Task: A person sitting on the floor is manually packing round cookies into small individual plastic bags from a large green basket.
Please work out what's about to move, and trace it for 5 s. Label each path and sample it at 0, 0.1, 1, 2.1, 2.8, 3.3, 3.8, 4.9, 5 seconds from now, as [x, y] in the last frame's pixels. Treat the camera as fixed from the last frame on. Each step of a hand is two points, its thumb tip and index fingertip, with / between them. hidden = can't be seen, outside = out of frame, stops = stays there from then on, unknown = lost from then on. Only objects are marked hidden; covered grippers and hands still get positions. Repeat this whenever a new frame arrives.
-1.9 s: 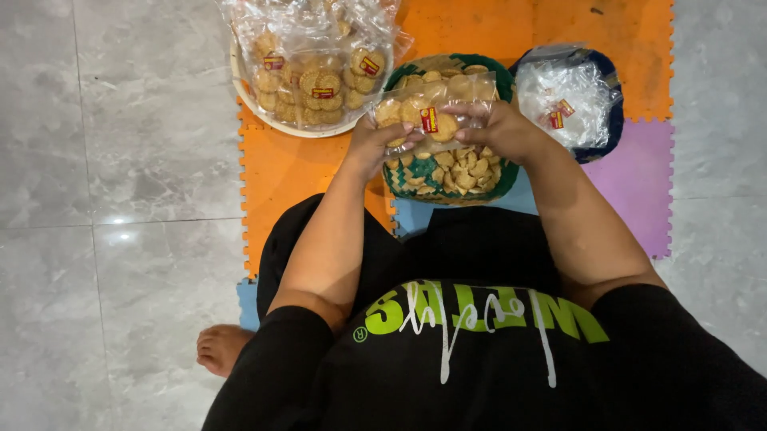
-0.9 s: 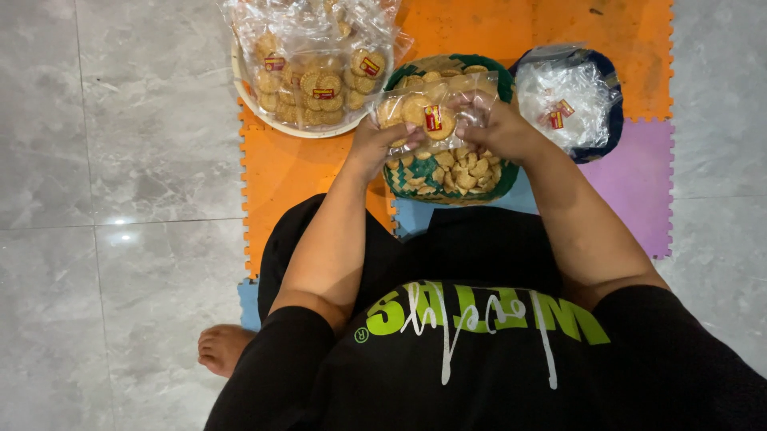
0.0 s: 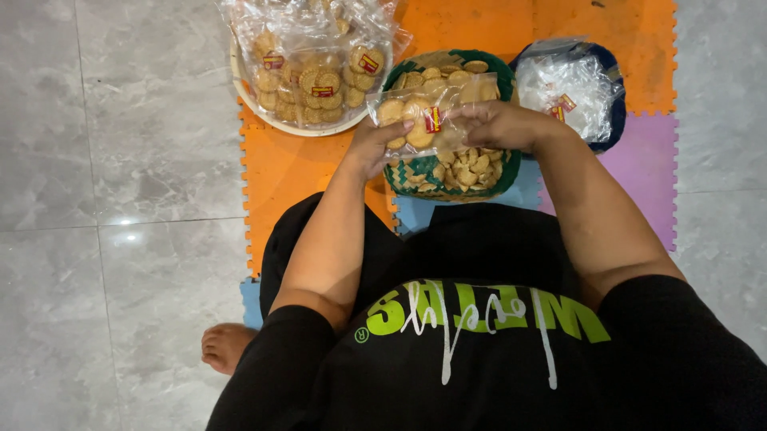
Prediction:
clear plastic bag with red label: [434, 115] [434, 115] [401, 91] [383, 102] [362, 130] [368, 133] [370, 135] [375, 142] [375, 140]
round golden cookie: [422, 132] [422, 133] [392, 110] [374, 126] [355, 147] [359, 150] [359, 150] hidden hidden
round golden cookie: hidden hidden hidden [465, 89] [434, 98] [433, 107] [421, 116] [388, 144] [390, 138]
left hand: [411, 129]/[402, 111] [412, 130]/[404, 112] [372, 105]/[366, 102] [356, 119]/[344, 109] [344, 140]/[334, 132] [350, 145]/[339, 136] [350, 143]/[339, 132] [355, 147]/[347, 138] [355, 147]/[347, 138]
right hand: [467, 142]/[445, 115] [466, 145]/[439, 115] [478, 141]/[478, 124] [467, 96]/[465, 89] [441, 101]/[456, 89] [440, 110]/[452, 95] [430, 115]/[438, 100] [412, 150]/[404, 138] [410, 146]/[403, 132]

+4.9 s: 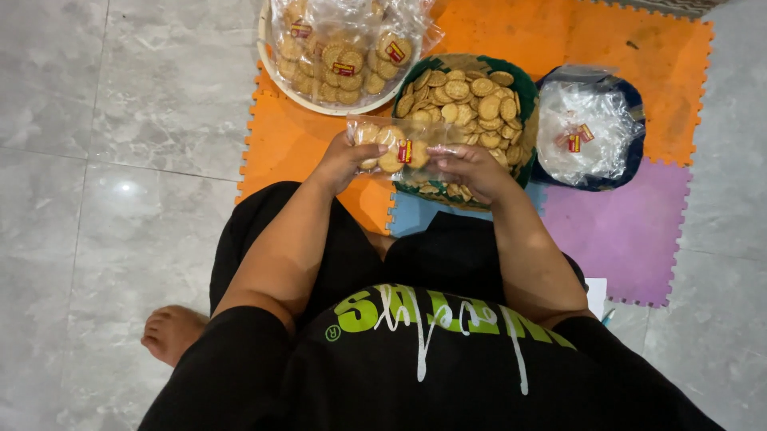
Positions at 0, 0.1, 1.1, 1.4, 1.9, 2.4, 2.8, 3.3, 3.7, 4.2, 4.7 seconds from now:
clear plastic bag with red label: [404, 148] [404, 146] [395, 199] [399, 177] [385, 147] [388, 146] [391, 152] [400, 169] [398, 179] [398, 180] [396, 187]
round golden cookie: [416, 153] [420, 148] [403, 185] [395, 169] [376, 141] [378, 141] [382, 145] [392, 163] [394, 171] stops
round golden cookie: hidden hidden hidden hidden hidden [486, 111] [489, 110] [460, 119] [445, 133] [430, 159] [418, 178]
left hand: [384, 149]/[377, 137] [384, 149]/[377, 138] [399, 189]/[402, 182] [397, 187]/[400, 173] [382, 155]/[381, 146] [393, 160]/[387, 147] [397, 164]/[391, 150] [401, 185]/[398, 167] [401, 192]/[397, 176] [398, 197]/[398, 180] [398, 199]/[399, 181]
right hand: [439, 164]/[433, 150] [437, 160]/[433, 145] [430, 196]/[416, 174] [451, 144]/[448, 124] [464, 163]/[465, 160] [465, 148]/[468, 124] [487, 130]/[489, 103] [466, 126]/[477, 111] [451, 136]/[458, 120] [437, 153]/[435, 143] [422, 176]/[414, 164]

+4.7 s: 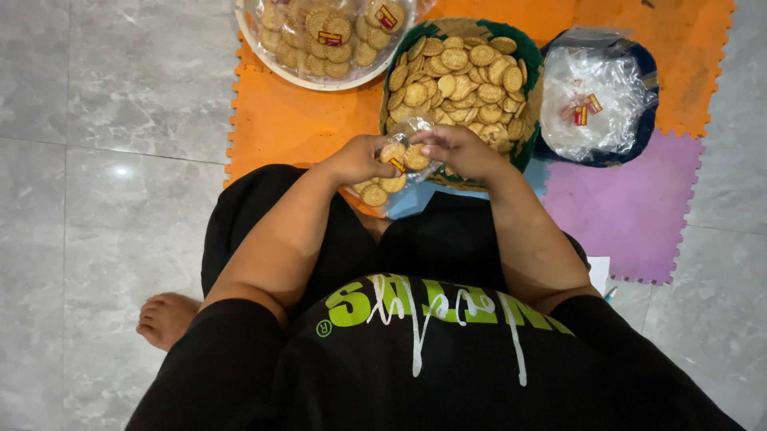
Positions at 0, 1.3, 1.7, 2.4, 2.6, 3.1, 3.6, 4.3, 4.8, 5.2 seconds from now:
clear plastic bag with red label: [393, 166] [400, 167] [410, 169] [418, 173] [416, 174] [420, 172] [425, 169] [424, 169] [420, 117] [420, 60]
round golden cookie: [416, 157] [405, 166] [416, 158] [422, 166] [421, 167] [425, 167] [431, 164] [429, 164] [425, 121] hidden
left hand: [396, 179]/[397, 160] [402, 172]/[401, 152] [405, 133]/[404, 127] [408, 132]/[406, 125] [408, 131]/[405, 128] [403, 135]/[400, 136] [398, 127]/[395, 131] [402, 134]/[402, 134] [382, 124]/[383, 114] [365, 84]/[365, 76]
right hand: [420, 155]/[412, 142] [422, 140]/[434, 93] [418, 136]/[419, 125] [413, 132]/[413, 126] [413, 134]/[414, 126] [417, 136]/[426, 131] [430, 124]/[439, 126] [420, 132]/[428, 129] [464, 98]/[466, 100] [464, 97]/[465, 91]

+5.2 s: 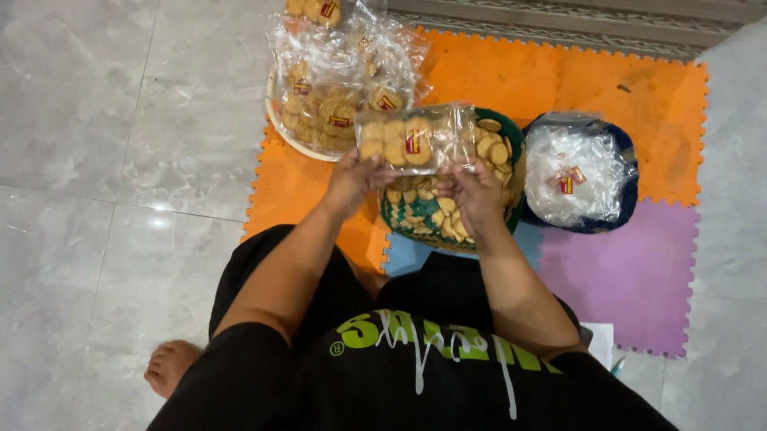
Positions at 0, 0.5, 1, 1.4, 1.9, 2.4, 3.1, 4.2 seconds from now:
clear plastic bag with red label: [415, 140] outside [374, 12] [400, 19] [400, 19] hidden hidden hidden
filled clear cookie packet: [339, 116] [339, 116] [339, 116] [339, 116] [339, 116] [347, 216] [319, 217] [307, 122]
clear plastic bag with red label: hidden hidden hidden [612, 167] [588, 168] [576, 158] [583, 171] [593, 158]
left hand: [373, 156]/[373, 150] [321, 16]/outside [321, 39]/[300, 13] [321, 51]/[318, 21] [338, 169]/[333, 143] [331, 209]/[349, 186] [333, 199]/[331, 199] [318, 143]/[309, 118]
right hand: [458, 166]/[458, 161] [449, 169]/[444, 162] [460, 183]/[457, 176] [548, 156]/[562, 142] [534, 198]/[566, 165] [537, 187]/[552, 154] [541, 194]/[558, 168] [584, 165]/[586, 144]

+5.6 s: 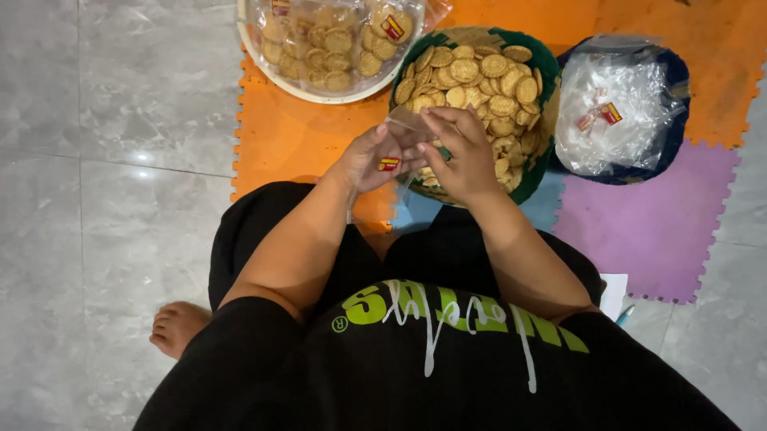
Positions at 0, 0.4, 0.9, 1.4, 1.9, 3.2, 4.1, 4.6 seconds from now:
clear plastic bag with red label: [388, 164] [392, 181] [390, 182] [413, 170] [383, 154] [409, 193] [422, 163] [386, 120]
round golden cookie: hidden hidden hidden hidden [515, 112] [416, 185] [423, 150] [382, 102]
left hand: [377, 123]/[404, 134] [379, 110]/[428, 136] [402, 128]/[438, 137] [418, 171]/[426, 137] [373, 117]/[408, 124] [422, 141]/[449, 165] [423, 174]/[421, 164] [389, 132]/[386, 121]
right hand: [418, 145]/[420, 113] [414, 147]/[415, 114] [408, 166]/[418, 159] [439, 182]/[445, 175] [508, 116]/[511, 113] [436, 198]/[427, 185] [438, 162]/[438, 147] [470, 126]/[476, 117]

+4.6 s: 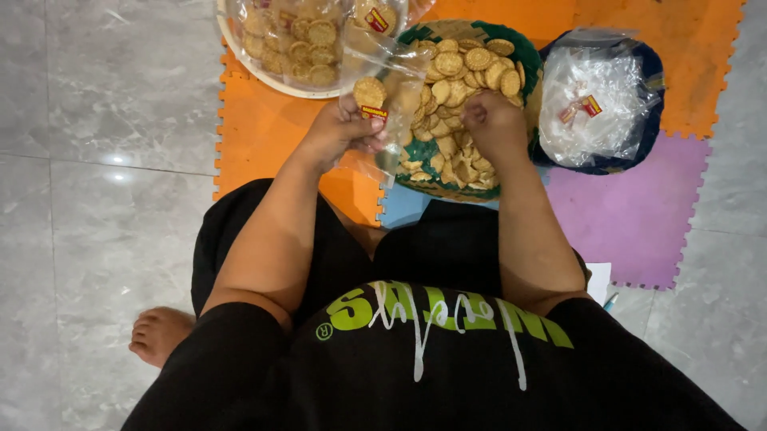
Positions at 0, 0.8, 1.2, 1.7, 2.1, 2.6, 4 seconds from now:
clear plastic bag with red label: [375, 113] [391, 130] [395, 140] [397, 155] [396, 162] [398, 166] [393, 177]
round golden cookie: [370, 93] [387, 114] [389, 124] [396, 138] [397, 144] [398, 148] [392, 168]
round golden cookie: hidden hidden hidden [452, 96] [450, 106] [437, 128] [415, 169]
left hand: [379, 124]/[375, 114] [390, 139]/[386, 136] [389, 140]/[380, 150] [396, 155]/[385, 159] [395, 160]/[383, 166] [394, 163]/[383, 169] [409, 160]/[406, 155]
right hand: [460, 118]/[466, 109] [453, 108]/[470, 90] [466, 105]/[470, 104] [469, 97]/[480, 81] [464, 103]/[467, 88] [442, 126]/[443, 106] [423, 157]/[422, 148]

